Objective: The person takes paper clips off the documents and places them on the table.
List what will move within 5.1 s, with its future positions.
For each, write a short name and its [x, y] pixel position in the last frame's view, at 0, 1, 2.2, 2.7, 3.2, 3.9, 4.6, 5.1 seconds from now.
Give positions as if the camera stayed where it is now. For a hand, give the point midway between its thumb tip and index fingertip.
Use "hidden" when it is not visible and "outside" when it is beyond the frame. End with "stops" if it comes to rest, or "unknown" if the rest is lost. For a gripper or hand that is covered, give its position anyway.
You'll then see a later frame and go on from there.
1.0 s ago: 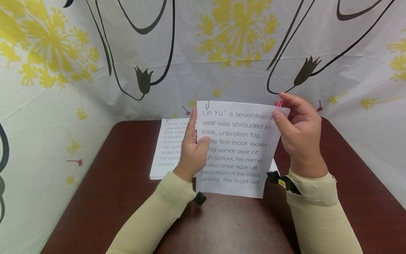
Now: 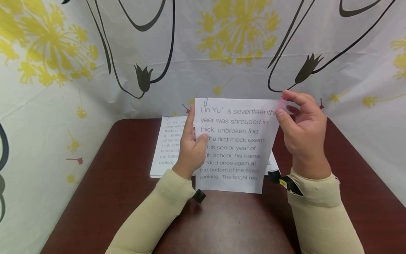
pink paper clip: [283, 103] [280, 111] [279, 148] [278, 160] [276, 169] [277, 174] [275, 182] [274, 184]
right hand: [284, 101] [283, 111] [281, 149] [281, 160] [278, 170] [280, 174] [277, 184] [277, 186]

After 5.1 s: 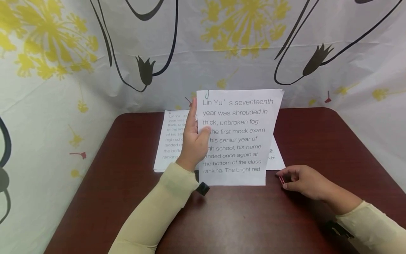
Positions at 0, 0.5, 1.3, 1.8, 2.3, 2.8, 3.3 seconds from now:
right hand: [283, 182] [284, 181] [277, 164] [270, 153] [261, 141] [253, 120] [240, 105]

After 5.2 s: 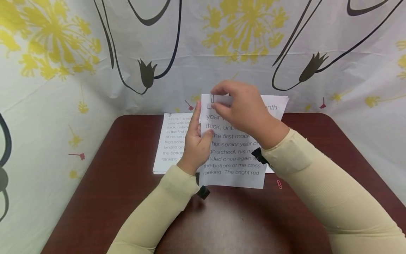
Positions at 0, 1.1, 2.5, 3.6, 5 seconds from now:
green paper clip: [213, 99] [213, 98] [211, 94] [220, 85] [244, 98]
right hand: [216, 99] [215, 99] [215, 94] [223, 85] [246, 97]

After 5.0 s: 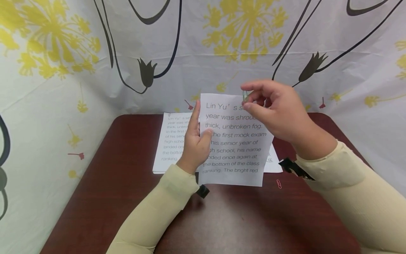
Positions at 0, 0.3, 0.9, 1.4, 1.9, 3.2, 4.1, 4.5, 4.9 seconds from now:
green paper clip: [245, 97] [248, 100] [264, 111] [277, 121] [287, 131] [295, 145] [297, 158] [295, 166] [292, 171]
right hand: [246, 96] [249, 100] [265, 112] [278, 121] [289, 133] [299, 147] [300, 160] [297, 166] [295, 171]

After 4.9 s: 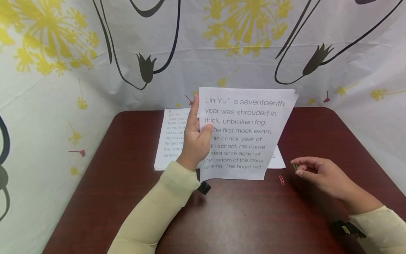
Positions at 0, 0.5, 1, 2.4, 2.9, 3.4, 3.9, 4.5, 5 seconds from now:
stack of white sheets with English text: [239, 134] [239, 134] [240, 134] hidden [240, 134] [240, 135] [244, 133] [257, 122] [276, 117]
green paper clip: [296, 167] [294, 171] [291, 174] [288, 182] stops
right hand: [298, 167] [296, 170] [293, 173] [291, 157] [285, 136] [282, 135] [286, 130] [301, 120] [318, 116]

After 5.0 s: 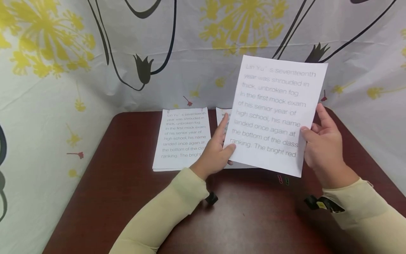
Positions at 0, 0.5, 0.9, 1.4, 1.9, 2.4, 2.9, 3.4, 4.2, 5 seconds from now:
stack of white sheets with English text: [274, 116] [272, 120] [268, 121] [274, 125] [284, 123] [297, 128] [304, 131] [307, 132] [303, 135] [303, 135]
left hand: [234, 128] [235, 130] [232, 130] [241, 134] [256, 131] [276, 134] [290, 136] [287, 139] [247, 116] [210, 111]
right hand: [315, 114] [311, 118] [302, 129] [309, 140] [321, 134] [331, 133] [338, 132] [341, 132] unknown

